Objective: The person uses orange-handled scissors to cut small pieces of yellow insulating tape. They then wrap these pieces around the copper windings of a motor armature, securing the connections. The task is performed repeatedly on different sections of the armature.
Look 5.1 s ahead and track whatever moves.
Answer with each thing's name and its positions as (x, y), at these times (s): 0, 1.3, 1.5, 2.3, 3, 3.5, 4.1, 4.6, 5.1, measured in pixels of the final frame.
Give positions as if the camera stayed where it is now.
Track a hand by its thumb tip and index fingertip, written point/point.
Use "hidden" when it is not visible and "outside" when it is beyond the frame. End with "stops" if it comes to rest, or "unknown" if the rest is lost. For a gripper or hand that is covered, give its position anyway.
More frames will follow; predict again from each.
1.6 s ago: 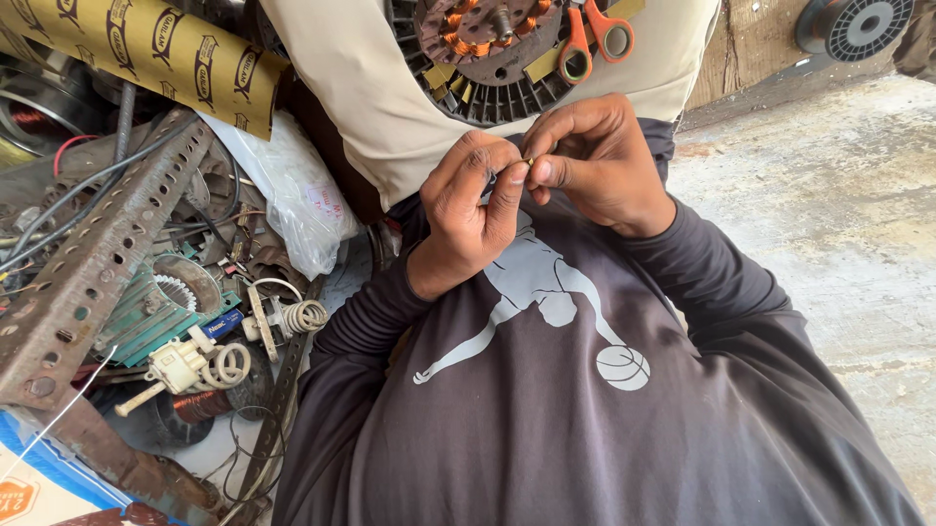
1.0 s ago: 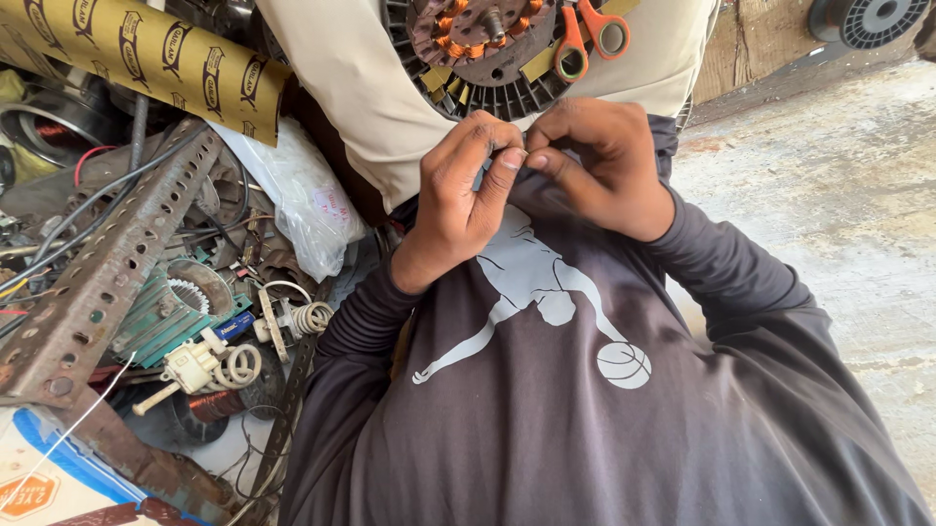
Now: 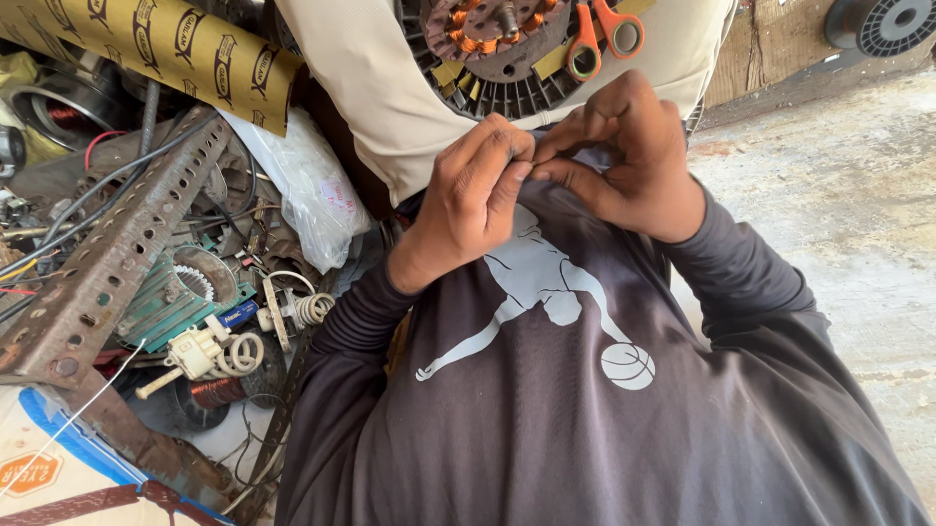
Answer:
small yellow insulation piece: (531, 164) (529, 168) (532, 163) (532, 160) (540, 146) (527, 149) (504, 63) (497, 35) (472, 28)
left hand: (529, 157)/(525, 153) (511, 169)/(520, 170) (525, 166)/(515, 159) (530, 158)/(525, 151) (538, 147)/(531, 144) (518, 140)/(512, 126) (478, 47)/outside (453, 36)/outside (471, 39)/(451, 4)
right hand: (542, 163)/(605, 109) (543, 165)/(587, 128) (549, 161)/(585, 109) (544, 162)/(543, 157) (550, 141)/(552, 141) (534, 152)/(540, 133) (528, 53)/(531, 56) (501, 33)/(502, 27) (485, 12)/(476, 3)

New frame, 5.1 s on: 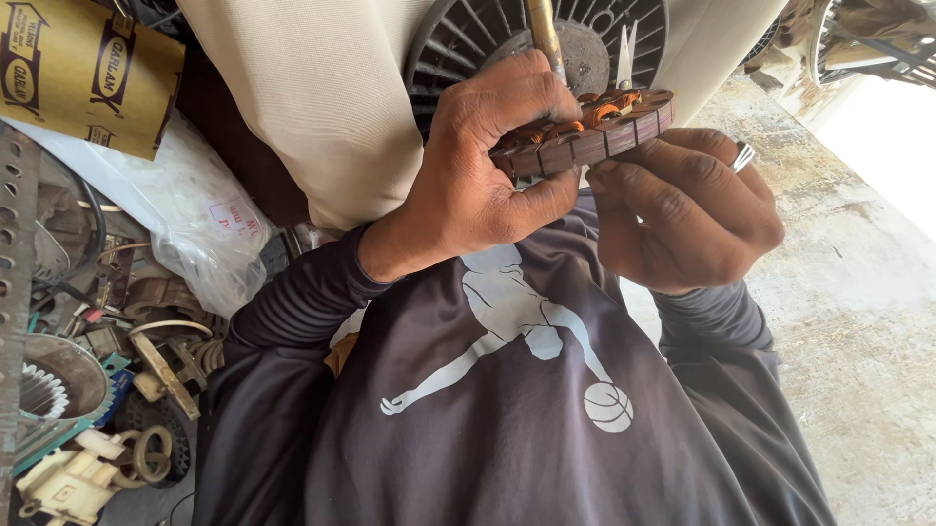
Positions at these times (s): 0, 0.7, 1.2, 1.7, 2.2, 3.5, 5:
copper-wound motor armature: (582, 131) (576, 126) (581, 137) (588, 131) (580, 133) (563, 140) (580, 125)
left hand: (569, 166)/(563, 135) (568, 161)/(567, 98) (554, 181)/(562, 120) (558, 179)/(574, 119) (562, 165)/(565, 108) (557, 168)/(558, 129) (583, 170)/(563, 146)
right hand: (598, 148)/(608, 155) (581, 152)/(595, 151) (580, 160)/(586, 158) (586, 156)/(594, 169) (578, 154)/(581, 164) (584, 170)/(571, 165) (600, 186)/(652, 146)

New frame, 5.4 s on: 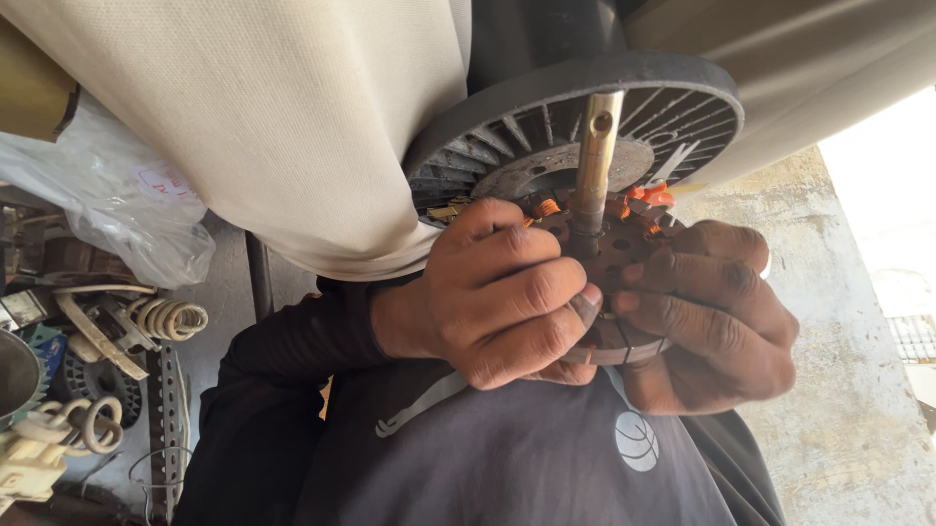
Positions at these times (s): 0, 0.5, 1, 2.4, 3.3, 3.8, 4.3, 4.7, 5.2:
copper-wound motor armature: (603, 270) (618, 275) (614, 264) (576, 253) stops
small yellow insulation piece: hidden hidden hidden (524, 323) (547, 354) (552, 354) (566, 366) (572, 368) (573, 356)
left hand: (598, 346)/(585, 299) (582, 326)/(624, 305) (583, 316)/(616, 304) (507, 316)/(508, 307) (543, 370)/(534, 366) (556, 372)/(547, 370) (570, 382)/(564, 380) (573, 378)/(558, 374) (575, 371)/(565, 366)
right hand: (595, 309)/(633, 298) (594, 313)/(627, 335) (587, 279)/(615, 309) (541, 326)/(547, 328) (565, 346)/(559, 330) (565, 348)/(559, 331) (571, 361)/(569, 338) (588, 370)/(577, 346) (580, 352)/(571, 335)

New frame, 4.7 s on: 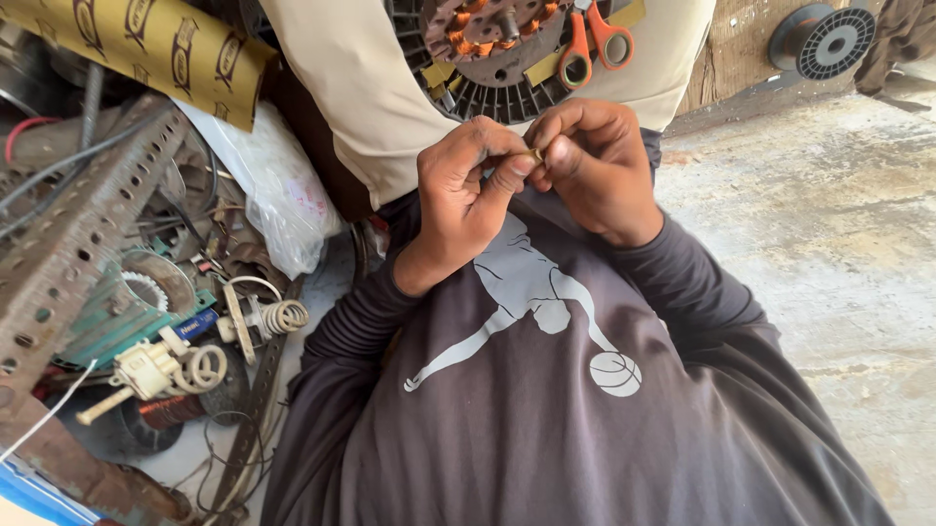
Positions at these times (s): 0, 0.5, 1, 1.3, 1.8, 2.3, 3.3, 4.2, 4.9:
copper-wound motor armature: (494, 23) (494, 23) (494, 23) (494, 23) (494, 23) (494, 23) (494, 23) (496, 12) (516, 20)
small yellow insulation piece: (535, 153) (537, 149) (540, 142) (530, 139) (528, 139) (534, 142) (525, 131) (514, 24) (523, 30)
left hand: (532, 152)/(519, 156) (532, 144)/(526, 151) (536, 147)/(530, 152) (521, 139)/(519, 140) (527, 140)/(518, 139) (528, 137)/(522, 143) (512, 126)/(512, 114) (479, 15)/outside (484, 23)/outside
right hand: (550, 147)/(544, 146) (545, 145)/(540, 147) (542, 136)/(551, 148) (533, 153)/(535, 138) (539, 138)/(538, 136) (551, 142)/(546, 136) (527, 143)/(538, 118) (524, 10)/(528, 17) (527, 31)/(540, 24)

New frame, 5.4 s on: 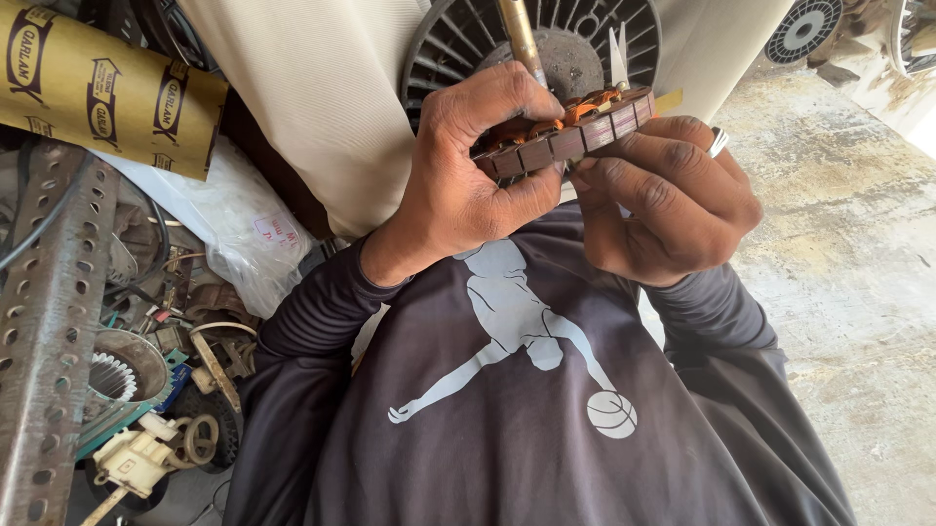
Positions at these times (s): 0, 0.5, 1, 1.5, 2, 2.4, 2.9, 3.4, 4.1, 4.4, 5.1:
copper-wound motor armature: (565, 129) (570, 121) (568, 127) (573, 146) (558, 162) (560, 158) (566, 150) (575, 148) (558, 146) (530, 153) (530, 153)
left hand: (551, 153)/(548, 126) (555, 149)/(551, 128) (544, 154)/(550, 112) (555, 173)/(539, 114) (534, 157)/(546, 141) (543, 143)/(535, 151) (554, 147)/(555, 132) (550, 180)/(536, 105) (575, 214)/(534, 176) (449, 242)/(427, 224) (543, 277)/(543, 272)
right hand: (576, 153)/(592, 154) (575, 146)/(583, 148) (569, 151)/(584, 143) (581, 168)/(613, 154) (573, 182)/(620, 184) (565, 169)/(618, 185) (568, 167)/(614, 184) (563, 188)/(600, 181) (613, 207)/(620, 205) (513, 212)/(504, 206) (565, 278)/(570, 288)

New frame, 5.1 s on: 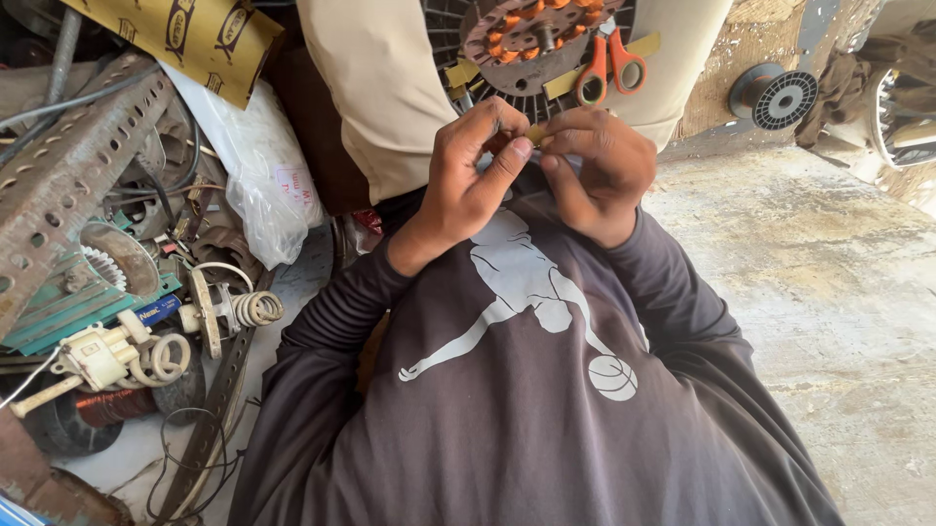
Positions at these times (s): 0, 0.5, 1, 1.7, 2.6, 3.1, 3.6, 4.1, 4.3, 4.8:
small yellow insulation piece: (535, 134) (545, 149) (544, 122) (559, 126) (548, 129) (568, 124) (573, 132) (579, 138) (576, 138) (565, 120)
left hand: (528, 143)/(528, 142) (537, 145)/(543, 157) (538, 117)/(533, 120) (554, 123)/(550, 118) (538, 116)/(541, 116) (565, 125)/(553, 121) (575, 123)/(569, 121) (579, 142)/(576, 128) (580, 138)/(574, 128) (551, 117)/(560, 105)
right hand: (549, 150)/(553, 145) (553, 152)/(563, 146) (556, 130)/(557, 127) (563, 131)/(561, 128) (547, 133)/(557, 128) (577, 130)/(578, 114) (585, 140)/(580, 130) (582, 139)/(582, 135) (579, 132)/(577, 132) (568, 132)/(580, 120)

